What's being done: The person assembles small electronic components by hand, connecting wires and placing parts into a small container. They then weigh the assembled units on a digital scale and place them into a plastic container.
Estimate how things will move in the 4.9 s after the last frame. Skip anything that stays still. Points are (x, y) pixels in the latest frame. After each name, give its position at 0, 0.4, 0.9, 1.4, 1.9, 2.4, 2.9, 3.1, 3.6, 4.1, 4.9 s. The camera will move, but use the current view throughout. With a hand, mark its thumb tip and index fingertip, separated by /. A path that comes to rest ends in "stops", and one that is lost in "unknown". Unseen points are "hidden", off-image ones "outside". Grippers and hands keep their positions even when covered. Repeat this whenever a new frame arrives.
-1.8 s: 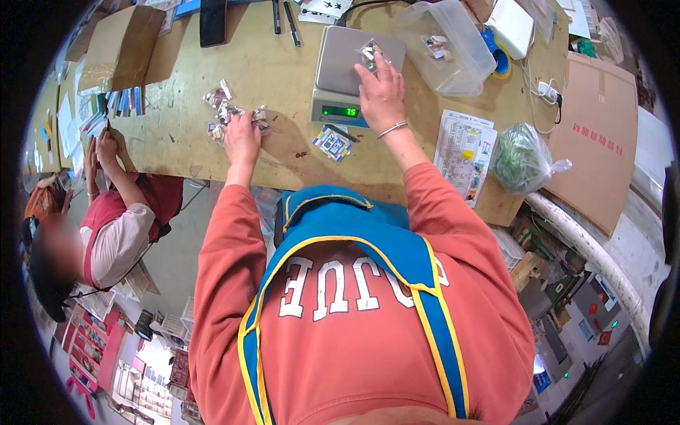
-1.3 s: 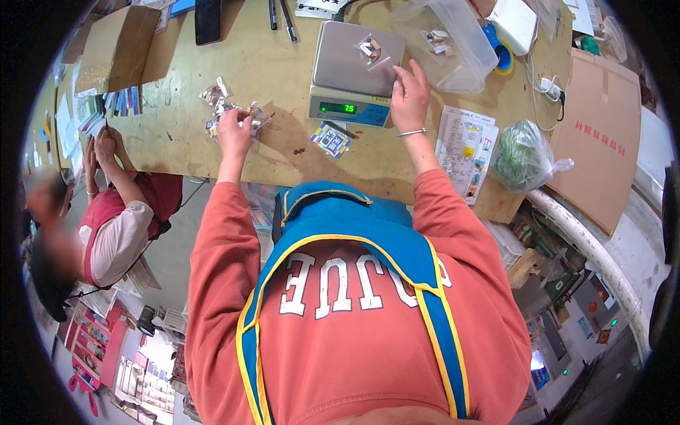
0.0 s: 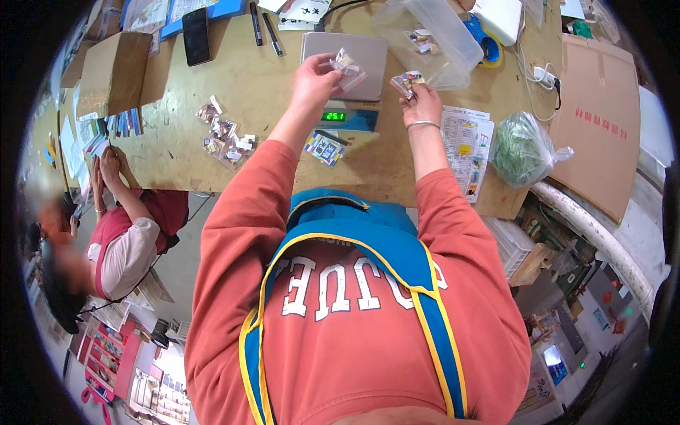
small clear zip bag of parts: (408, 83) (416, 98) (413, 134) (411, 135) (406, 138) (402, 141) (397, 143) stops
small clear zip bag of parts: (346, 68) (350, 61) (350, 61) (350, 61) (353, 55) (412, 134) stops
small clear zip bag of parts: hidden hidden hidden hidden hidden (242, 143) (264, 101) (327, 69) (336, 82) (336, 82) (393, 50)
small clear zip bag of parts: (245, 145) (245, 145) (245, 145) (245, 145) (245, 145) (250, 144) (282, 121) (339, 95) (332, 113) (297, 184) (302, 142)
left hand: (340, 71)/(335, 56) (324, 86)/(316, 67) (242, 175)/(229, 164) (251, 161)/(218, 144) (251, 159)/(223, 142) (257, 150)/(249, 134) (270, 108)/(273, 101) (325, 78)/(327, 74) (315, 116)/(315, 107) (289, 191)/(287, 179) (293, 151)/(289, 133)
right hand: (414, 82)/(417, 80) (421, 100)/(423, 97) (419, 137)/(422, 133) (410, 137)/(411, 130) (351, 65)/(361, 47) (404, 137)/(415, 131) (417, 133)/(425, 124) (409, 128)/(416, 119) (407, 130)/(413, 121) (372, 106)/(375, 96) (392, 46)/(398, 47)

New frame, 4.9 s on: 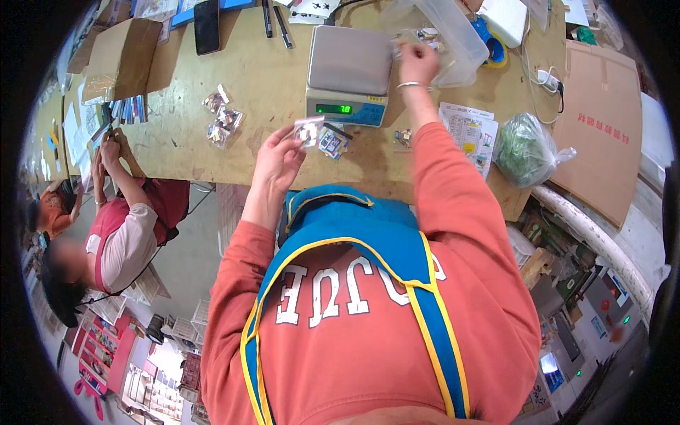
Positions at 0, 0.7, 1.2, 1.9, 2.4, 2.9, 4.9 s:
small clear zip bag of parts: (308, 133) (357, 61) (357, 61) (364, 56) hidden hidden hidden
small clear zip bag of parts: hidden hidden hidden (286, 146) (351, 66) (349, 42) hidden
small clear zip bag of parts: hidden hidden hidden hidden hidden (321, 152) (364, 57)
small clear zip bag of parts: hidden hidden hidden hidden hidden (314, 158) (267, 153)
left hand: (298, 141)/(295, 124) (270, 101)/(241, 91) (241, 120)/(225, 113) (277, 134)/(281, 129) (353, 64)/(354, 64) (319, 142)/(325, 136) (266, 147)/(266, 143)
right hand: (400, 43)/(406, 45) (423, 114)/(424, 108) (415, 123)/(416, 117) (368, 59)/(372, 47) (412, 93)/(420, 86) (408, 100)/(411, 92) (392, 92)/(396, 79)

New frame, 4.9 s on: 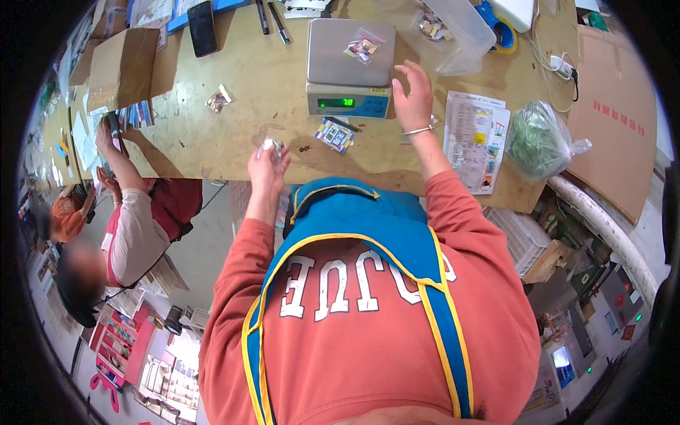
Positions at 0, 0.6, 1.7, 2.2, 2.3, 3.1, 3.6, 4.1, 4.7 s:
small clear zip bag of parts: (272, 149) (283, 160) (360, 48) (360, 48) (360, 48) hidden hidden hidden hidden
small clear zip bag of parts: (219, 100) (219, 100) (223, 98) (234, 114) (240, 123) (306, 105) (349, 53) (349, 53) (373, 42)
left hand: (272, 143)/(272, 139) (282, 157)/(282, 153) (226, 108)/(217, 94) (239, 120)/(232, 112) (245, 125)/(241, 120) (313, 108)/(311, 96) (318, 79)/(309, 70) (278, 216)/(277, 212) (283, 209)/(281, 205)
right hand: (395, 83)/(399, 69) (360, 56)/(351, 42) (423, 109)/(426, 95) (397, 90)/(397, 76) (387, 80)/(385, 66) (415, 79)/(416, 63) (426, 140)/(431, 127) (377, 75)/(376, 60) (385, 43)/(379, 35)

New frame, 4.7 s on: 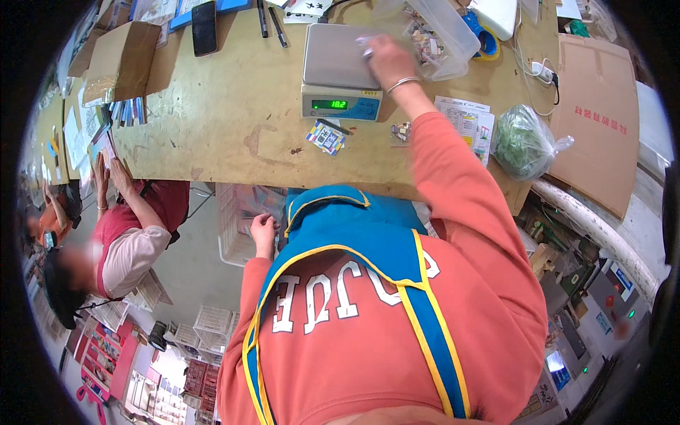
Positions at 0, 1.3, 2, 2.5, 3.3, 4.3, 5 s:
small clear zip bag of parts: hidden (395, 153) (395, 181) (380, 176) (371, 177) stops
left hand: (271, 216)/(269, 212) (365, 163)/(362, 151) (385, 181)/(386, 170) (369, 178)/(368, 168) (367, 175)/(370, 176) (375, 182)/(371, 186) (374, 183)/(369, 185)
right hand: (378, 50)/(372, 42) (397, 158)/(401, 156) (409, 184)/(405, 176) (396, 178)/(393, 179) (378, 185)/(376, 180) (381, 185)/(385, 183) (379, 185)/(383, 185)

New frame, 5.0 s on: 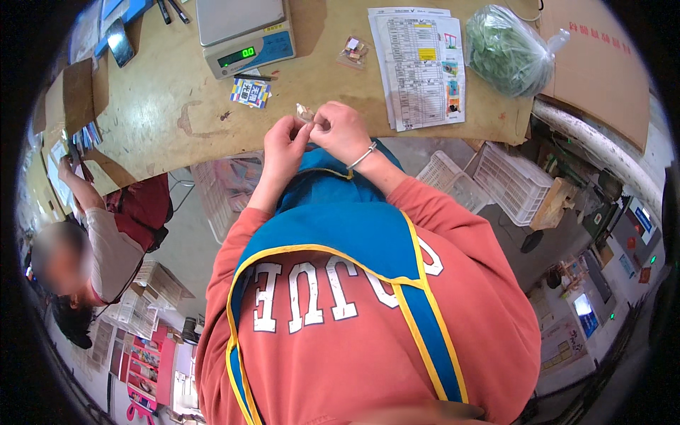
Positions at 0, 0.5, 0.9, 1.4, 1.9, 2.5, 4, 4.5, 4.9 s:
small clear zip bag of parts: (307, 115) (306, 113) (313, 117) (325, 107) (324, 101) (329, 102) (309, 130) (276, 139) (271, 147)
left hand: (310, 126)/(306, 130) (308, 122)/(303, 125) (323, 127)/(316, 94) (329, 117)/(324, 85) (329, 96)/(314, 90) (327, 78)/(318, 105) (289, 118)/(310, 107) (293, 135)/(286, 126) (290, 149)/(279, 134)
right hand: (315, 126)/(321, 125) (315, 120)/(317, 115) (316, 112)/(318, 109) (323, 99)/(324, 99) (337, 95)/(336, 96) (337, 103)/(334, 110) (320, 135)/(314, 140) (331, 78)/(338, 76) (335, 68)/(340, 69)

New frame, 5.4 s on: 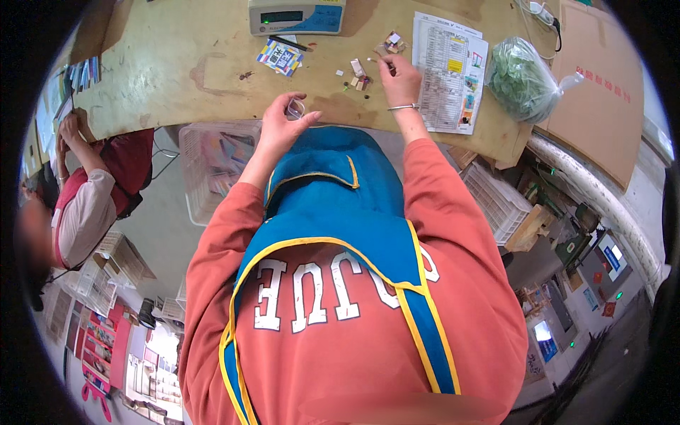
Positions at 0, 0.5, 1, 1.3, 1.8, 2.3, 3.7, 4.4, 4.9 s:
small clear zip bag of parts: (294, 109) (324, 115) (324, 126) (330, 119) (327, 121) (325, 122) (352, 113) (358, 127) (342, 129)
tiny tan wooden blocks: (358, 83) (358, 83) (358, 83) (358, 83) (359, 83) (361, 83) (367, 108) hidden hidden
left hand: (319, 116)/(303, 98) (348, 116)/(327, 101) (347, 124)/(325, 111) (353, 120)/(331, 105) (350, 121)/(326, 108) (348, 121)/(326, 110) (366, 113)/(357, 90) (372, 128)/(366, 110) (361, 125)/(350, 120)
right hand: (382, 61)/(384, 59) (383, 83)/(382, 80) (373, 80)/(370, 74) (372, 87)/(373, 78) (361, 87)/(364, 78) (366, 86)/(364, 78) (366, 112)/(359, 98) (378, 137)/(375, 135) (395, 113)/(392, 106)

